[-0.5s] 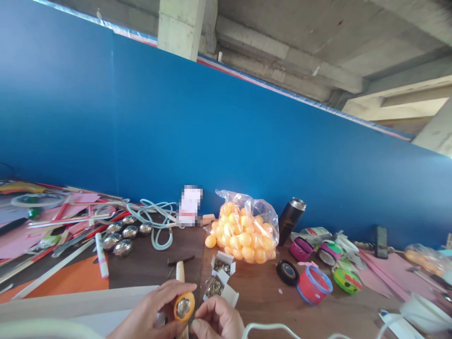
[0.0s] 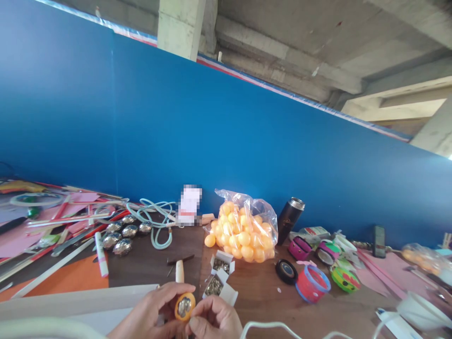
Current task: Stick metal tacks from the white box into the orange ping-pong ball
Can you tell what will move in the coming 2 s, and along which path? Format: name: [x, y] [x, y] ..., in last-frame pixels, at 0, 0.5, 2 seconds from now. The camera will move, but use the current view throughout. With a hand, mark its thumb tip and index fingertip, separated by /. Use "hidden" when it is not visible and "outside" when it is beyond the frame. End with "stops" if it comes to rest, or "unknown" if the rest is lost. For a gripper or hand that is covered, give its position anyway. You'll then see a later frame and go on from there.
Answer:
left hand: [191, 321]/[196, 292] [187, 331]/[197, 296] [185, 331]/[196, 299]

